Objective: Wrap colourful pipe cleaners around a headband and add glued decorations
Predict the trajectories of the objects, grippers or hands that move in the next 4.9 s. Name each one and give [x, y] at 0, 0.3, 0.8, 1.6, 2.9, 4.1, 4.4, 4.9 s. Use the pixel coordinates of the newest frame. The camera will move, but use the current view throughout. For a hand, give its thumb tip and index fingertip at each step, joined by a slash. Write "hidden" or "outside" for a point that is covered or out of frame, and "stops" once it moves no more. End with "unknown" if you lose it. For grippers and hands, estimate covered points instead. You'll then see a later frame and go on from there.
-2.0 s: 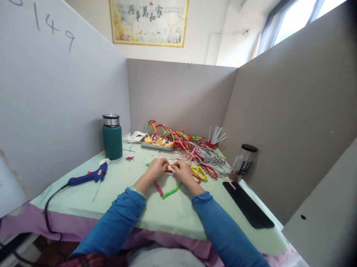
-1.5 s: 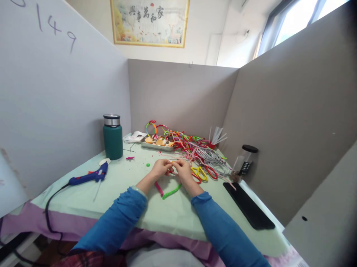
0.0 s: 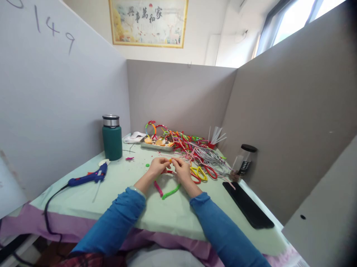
small orange pipe-cleaner decoration: [171, 161] [170, 165] [171, 168] [171, 163] stops
right hand: [174, 161]/[171, 159] [172, 165]/[170, 164] [174, 167]/[173, 168] [174, 163]/[173, 165] stops

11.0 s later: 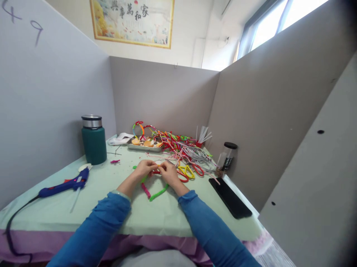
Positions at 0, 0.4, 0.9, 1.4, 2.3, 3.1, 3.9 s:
small orange pipe-cleaner decoration: [158, 167] [158, 167] [159, 165] [157, 167] [158, 166] [149, 160] [138, 161]
left hand: [160, 166]/[157, 169] [160, 166]/[157, 168] [160, 166]/[157, 168] [160, 167]/[157, 168] [160, 166]/[158, 168] [151, 159]/[149, 161] [139, 162]/[137, 162]

